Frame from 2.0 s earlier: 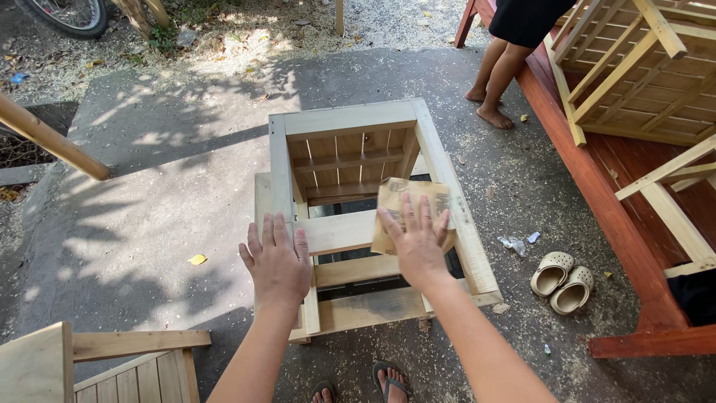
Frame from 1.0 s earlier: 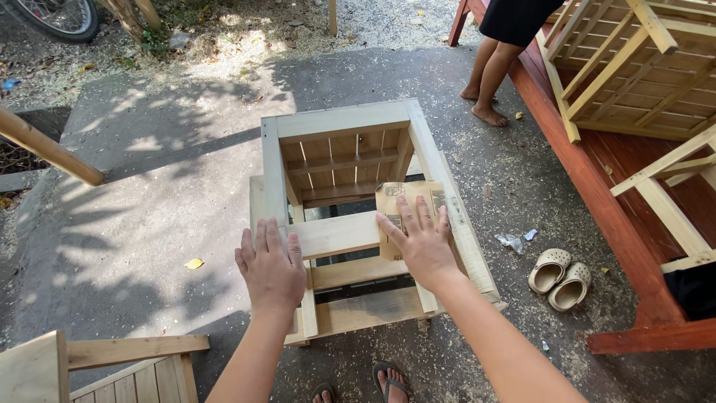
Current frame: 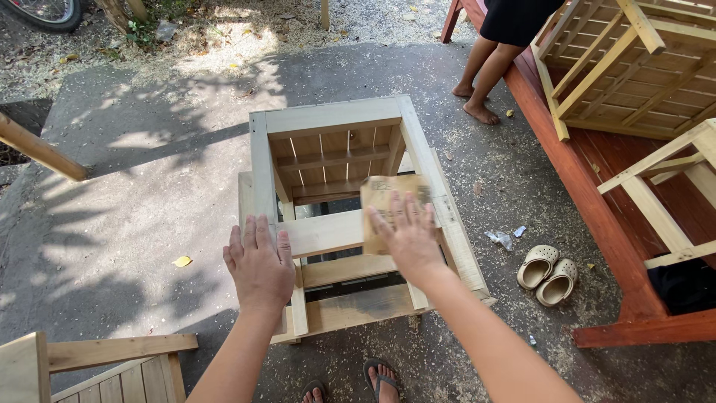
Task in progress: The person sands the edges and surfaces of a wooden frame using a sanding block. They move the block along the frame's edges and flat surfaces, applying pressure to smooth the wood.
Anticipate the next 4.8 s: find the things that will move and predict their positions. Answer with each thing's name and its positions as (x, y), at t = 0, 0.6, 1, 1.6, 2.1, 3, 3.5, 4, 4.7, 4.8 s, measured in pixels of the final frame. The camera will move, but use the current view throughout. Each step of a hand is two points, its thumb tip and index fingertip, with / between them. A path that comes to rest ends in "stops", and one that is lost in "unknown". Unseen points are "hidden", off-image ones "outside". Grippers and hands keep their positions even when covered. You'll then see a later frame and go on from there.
sheet of sandpaper: (396, 210) (402, 210) (374, 216) (403, 208) (323, 211) (315, 232) (306, 233) (297, 231) (292, 237) (288, 237)
left hand: (284, 236)/(260, 217) (284, 234)/(260, 216) (283, 237)/(259, 217) (284, 234)/(260, 216) (273, 228)/(257, 206) (260, 217)/(245, 203) (269, 217)/(255, 204) (257, 221)/(243, 208) (255, 228)/(234, 215) (255, 226)/(234, 215)
right hand: (402, 242)/(369, 205) (395, 239)/(364, 205) (384, 251)/(353, 216) (407, 232)/(391, 197) (322, 228)/(338, 231) (328, 231)/(282, 225) (325, 237)/(289, 226) (305, 236)/(284, 223) (308, 237)/(274, 217) (315, 236)/(275, 216)

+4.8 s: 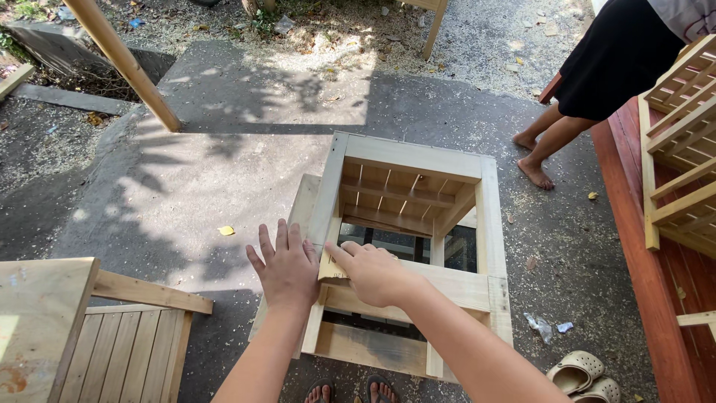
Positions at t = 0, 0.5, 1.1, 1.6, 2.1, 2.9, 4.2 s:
sheet of sandpaper: (335, 266) (340, 263) (352, 265) (378, 282) (401, 285) (421, 278) (402, 275)
right hand: (360, 276)/(329, 241) (347, 279)/(337, 244) (374, 285)/(355, 250) (398, 292)/(372, 253) (427, 294)/(400, 254) (443, 299)/(430, 265) (413, 284)/(388, 266)

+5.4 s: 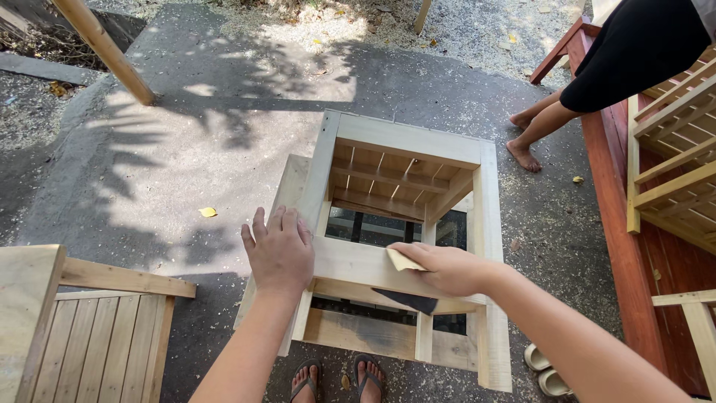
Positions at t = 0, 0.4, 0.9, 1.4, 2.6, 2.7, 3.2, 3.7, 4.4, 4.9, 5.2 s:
sheet of sandpaper: (406, 264) (418, 267) (392, 271) (355, 264) (370, 267) (418, 272) (414, 271) (381, 266) (404, 264) (341, 252) (335, 246)
right hand: (408, 274)/(387, 243) (421, 279)/(400, 246) (405, 292)/(371, 248) (359, 284)/(332, 240) (382, 287)/(369, 243) (419, 291)/(410, 249) (422, 288)/(407, 248) (385, 282)/(370, 245) (400, 267)/(395, 265) (358, 253)/(339, 241) (352, 247)/(332, 233)

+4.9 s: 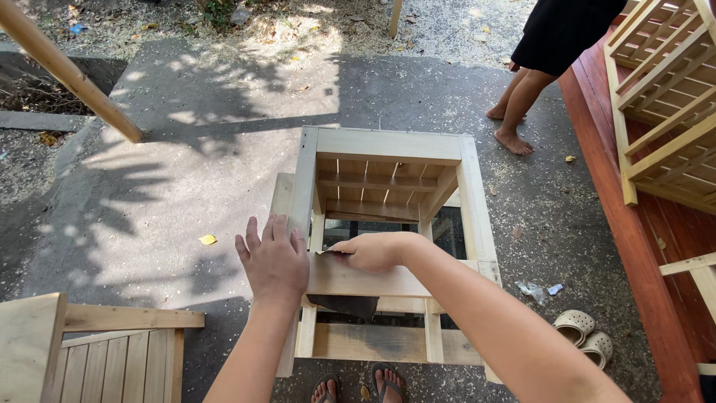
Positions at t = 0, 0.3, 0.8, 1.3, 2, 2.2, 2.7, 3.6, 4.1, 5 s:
sheet of sandpaper: (337, 260) (330, 254) (326, 238) (324, 246) (325, 245) (322, 246) (324, 237) (322, 247) (323, 249) (361, 255)
right hand: (353, 258)/(334, 248) (346, 253)/(326, 242) (334, 250)/(335, 251) (337, 250)/(324, 237) (340, 251)/(322, 244) (336, 250)/(320, 244) (327, 250)/(324, 251) (328, 251)/(315, 244) (330, 255)/(319, 246) (383, 264)/(347, 248)

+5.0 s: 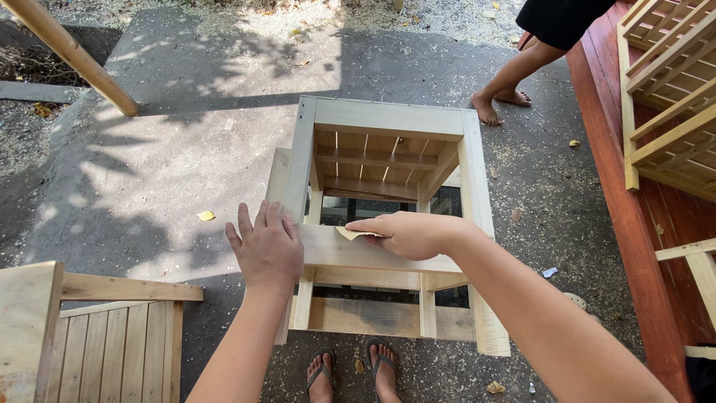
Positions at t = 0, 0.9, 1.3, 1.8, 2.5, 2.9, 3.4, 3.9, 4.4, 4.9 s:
sheet of sandpaper: (358, 233) (415, 243) (336, 248) (330, 245) (348, 224) (345, 238) (358, 228) (383, 261) (382, 248) (402, 242)
left hand: (286, 220)/(273, 204) (284, 220)/(272, 206) (285, 221)/(274, 206) (290, 217)/(277, 202) (304, 228)/(289, 202) (290, 224)/(272, 203) (283, 221)/(274, 216) (299, 218)/(293, 226) (301, 221)/(292, 225) (291, 217)/(286, 221)
right hand: (380, 242)/(344, 226) (434, 258)/(413, 225) (342, 267)/(323, 232) (339, 271)/(313, 235) (347, 263)/(333, 248) (317, 259)/(317, 184) (343, 215)/(370, 163) (357, 254)/(382, 207) (361, 263)/(366, 216) (381, 261)/(380, 216)

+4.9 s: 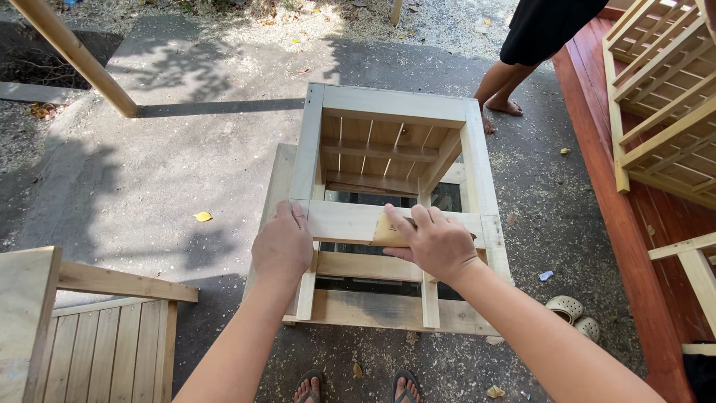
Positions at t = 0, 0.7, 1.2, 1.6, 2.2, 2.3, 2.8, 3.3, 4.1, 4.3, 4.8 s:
sheet of sandpaper: (405, 229) (346, 224) (348, 223) (349, 225) (398, 229) (397, 229) (384, 230) (359, 229) (410, 231) (353, 228) (358, 227)
right hand: (384, 249)/(384, 203) (333, 246)/(329, 202) (331, 244)/(337, 194) (325, 236)/(329, 192) (371, 244)/(371, 198) (371, 244)/(370, 199) (357, 242)/(356, 198) (341, 242)/(339, 196) (385, 245)/(383, 198) (338, 242)/(334, 197) (342, 242)/(337, 197)

